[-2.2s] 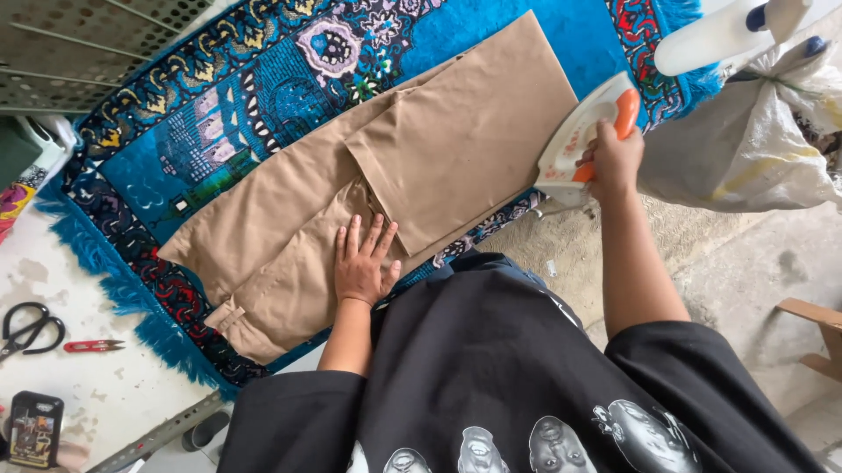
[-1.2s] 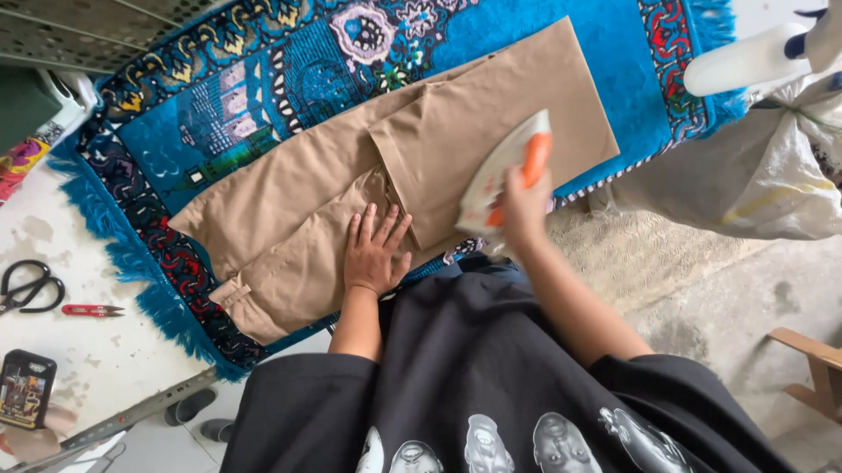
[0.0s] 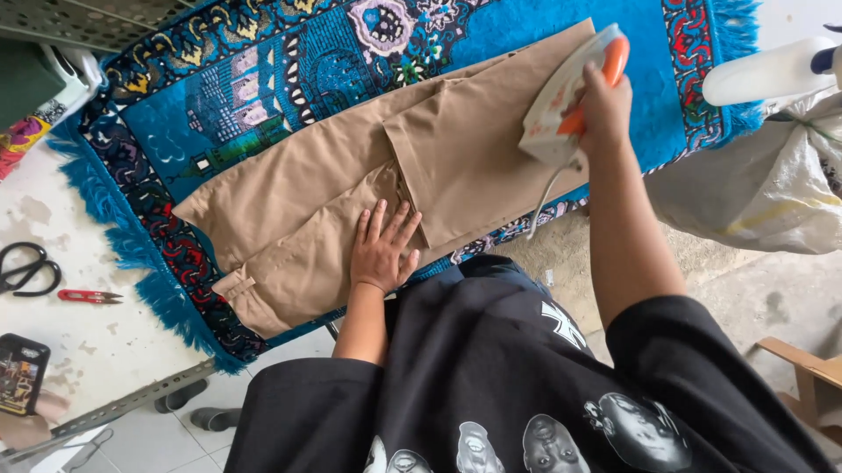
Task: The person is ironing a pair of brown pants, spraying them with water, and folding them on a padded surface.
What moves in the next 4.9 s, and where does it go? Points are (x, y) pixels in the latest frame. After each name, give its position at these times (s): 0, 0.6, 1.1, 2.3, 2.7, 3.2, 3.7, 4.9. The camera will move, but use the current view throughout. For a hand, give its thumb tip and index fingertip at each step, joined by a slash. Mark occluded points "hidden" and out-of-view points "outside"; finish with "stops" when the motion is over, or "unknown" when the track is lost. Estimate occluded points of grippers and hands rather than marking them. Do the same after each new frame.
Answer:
white and orange iron: (574, 97) (555, 64) (472, 128) (613, 193) (689, 25) (709, 78) stops
brown pants: (400, 171) (400, 171) (400, 171) (400, 171) (400, 171) (400, 171) (400, 171) (335, 230)
left hand: (419, 250)/(420, 213) (416, 248)/(419, 212) (413, 253)/(394, 204) (422, 258)/(419, 215) (461, 244)/(446, 211) (457, 240)/(434, 215) (457, 242)/(428, 216) (301, 268)/(306, 250)
right hand: (589, 66)/(594, 74) (581, 12)/(588, 29) (473, 107)/(481, 120) (606, 213)/(615, 202) (691, 61)/(707, 47) (684, 100)/(706, 85) (627, 136)/(647, 115) (394, 272)/(381, 239)

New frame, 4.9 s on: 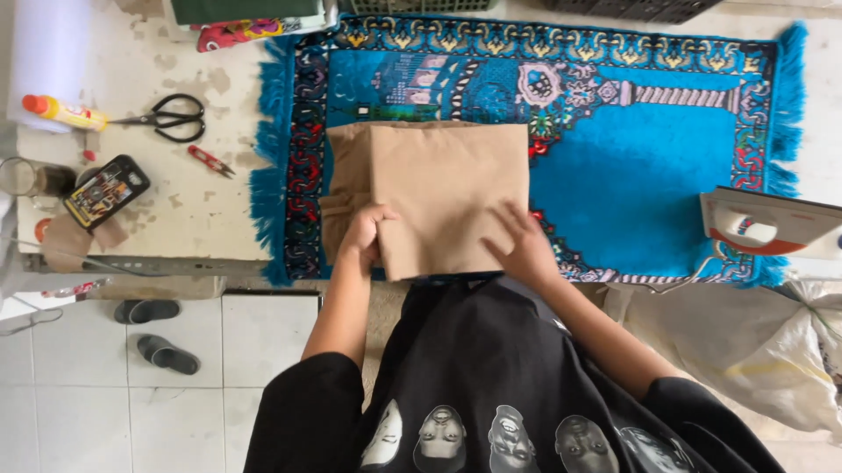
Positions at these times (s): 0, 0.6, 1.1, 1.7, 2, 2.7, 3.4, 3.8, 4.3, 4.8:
brown pants: (434, 200) (425, 193) (426, 192) (427, 194) (439, 184) (516, 201) stops
left hand: (400, 211)/(401, 205) (353, 202)/(337, 174) (373, 219)/(333, 194) (366, 217)/(325, 210) (377, 213)/(351, 208) (497, 200)/(488, 165) (495, 179)/(475, 141) (497, 229)/(485, 196) (459, 262)/(451, 233) (492, 247)/(491, 218)
right hand: (483, 240)/(490, 209) (461, 232)/(466, 199) (474, 224)/(491, 190) (488, 216)/(508, 209) (508, 196)/(524, 188) (556, 176)/(576, 140) (551, 150)/(559, 118) (569, 221)/(585, 189) (579, 225)/(604, 195) (482, 302)/(471, 290)

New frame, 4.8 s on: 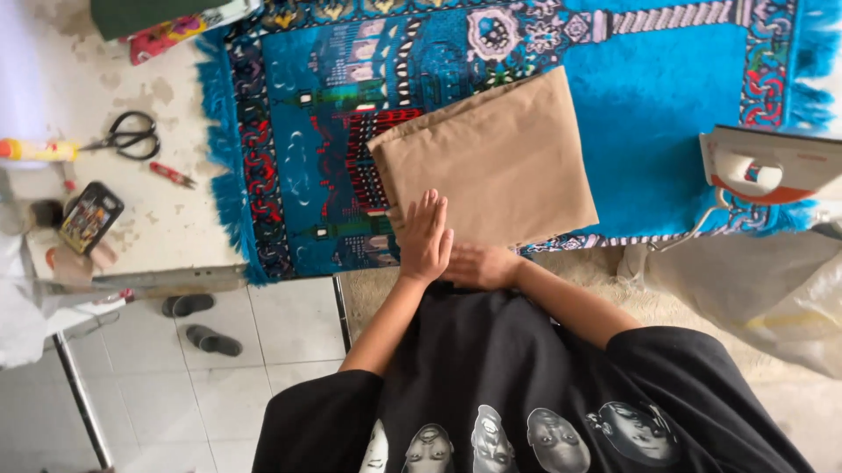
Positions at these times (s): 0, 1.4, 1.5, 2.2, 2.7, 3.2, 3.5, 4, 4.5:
white spray bottle with blue nozzle: outside outside outside outside (641, 297) (528, 325) (521, 335) (521, 329) (493, 345)
left hand: (451, 228)/(445, 198) (428, 259)/(418, 237) (435, 252)/(420, 234) (384, 291)/(350, 285) (374, 210)/(365, 194) (389, 141)/(380, 125) (387, 142)/(381, 127) (388, 145)/(390, 134) (393, 148)/(391, 134)
right hand: (448, 286)/(435, 275) (685, 252)/(690, 250) (756, 246)/(793, 243) outside (630, 302)/(631, 276) (534, 315)/(531, 302) (535, 332)/(533, 316) (546, 323)/(542, 300) (517, 336)/(509, 308)

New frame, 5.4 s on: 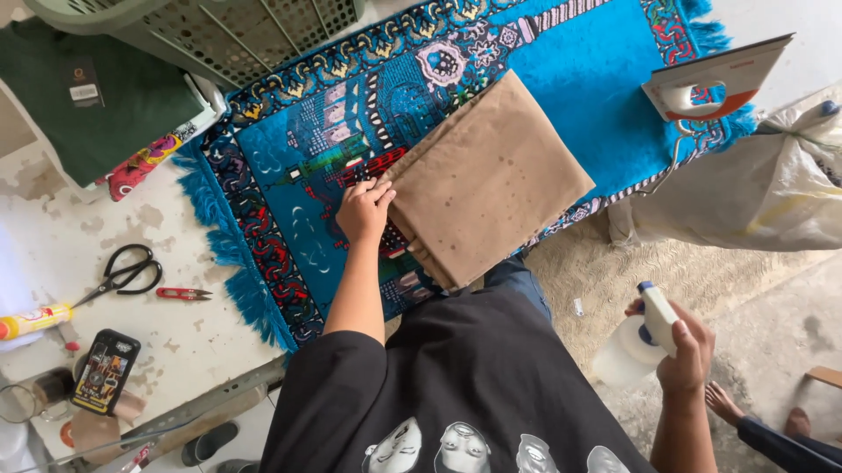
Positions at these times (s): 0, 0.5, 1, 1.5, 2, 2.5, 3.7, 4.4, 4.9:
white spray bottle with blue nozzle: (638, 339) (618, 314) (600, 294) (592, 274) (583, 311) (628, 285) (579, 309) (528, 274) (630, 278)
left hand: (389, 190)/(386, 182) (389, 190)/(386, 184) (392, 191)/(386, 185) (392, 193)/(386, 186) (392, 194)/(386, 186) (390, 195)/(383, 188) (391, 192)/(386, 185) (386, 256)/(368, 234) (388, 257)/(370, 234)
right hand: (677, 323)/(637, 308) (660, 312)/(620, 280) (633, 282)/(602, 263) (614, 264)/(581, 250) (567, 292)/(555, 288) (642, 250)/(626, 262) (582, 305)/(558, 292) (507, 258)/(511, 255) (625, 242)/(632, 262)

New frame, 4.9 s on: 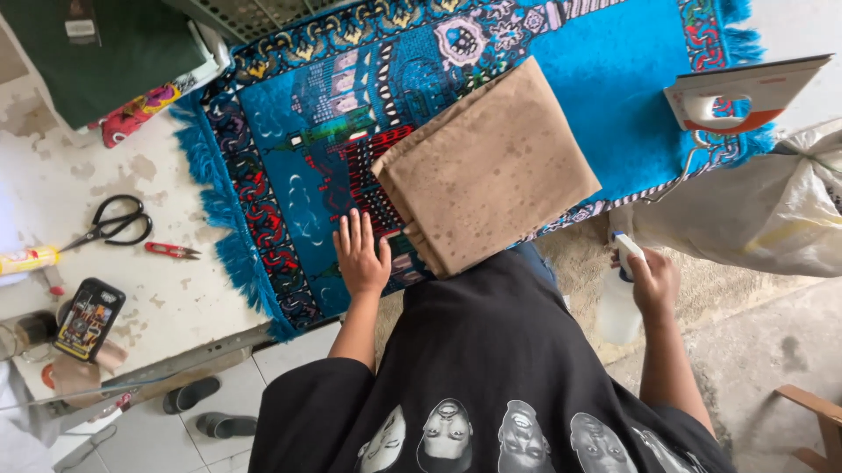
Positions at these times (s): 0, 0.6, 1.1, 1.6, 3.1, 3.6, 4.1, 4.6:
white and orange iron: (737, 99) (737, 99) (737, 99) (737, 99) (426, 214) (433, 233) (439, 233) (406, 199)
white spray bottle with blue nozzle: (622, 289) outside (832, 92) (826, 84) (723, 120) stops
left hand: (383, 238)/(367, 213) (434, 244)/(406, 228) (459, 252)/(422, 231) (460, 250)/(426, 230) (459, 264)/(448, 266) (456, 269)/(450, 267) (416, 276)/(415, 274) (379, 245)/(381, 243)
right hand: (623, 252)/(626, 272) outside (831, 80)/outside (806, 92)/outside (422, 195)/(434, 200) (431, 218)/(447, 223) (432, 218)/(450, 218) (397, 178)/(416, 186)

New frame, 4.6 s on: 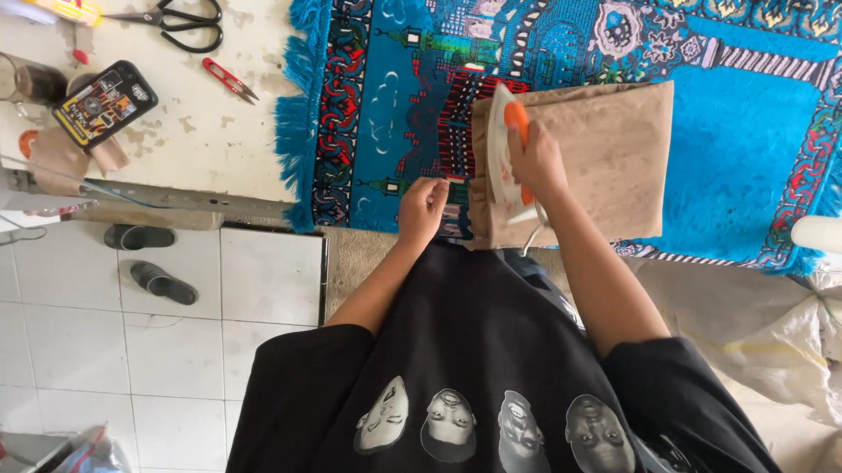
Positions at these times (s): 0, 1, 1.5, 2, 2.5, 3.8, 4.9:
white and orange iron: (510, 154) (522, 228) (521, 235) (521, 246) (512, 249) (511, 220) (515, 175)
left hand: (446, 185)/(447, 184) (474, 178)/(491, 148) (473, 178)/(491, 148) (450, 185)/(457, 154) (450, 191)/(452, 155) stops
right hand: (509, 129)/(518, 147) (518, 239)/(530, 244) (514, 251)/(527, 253) (513, 259)/(526, 261) (504, 260)/(516, 265) (505, 220)/(521, 233) (515, 160)/(528, 180)

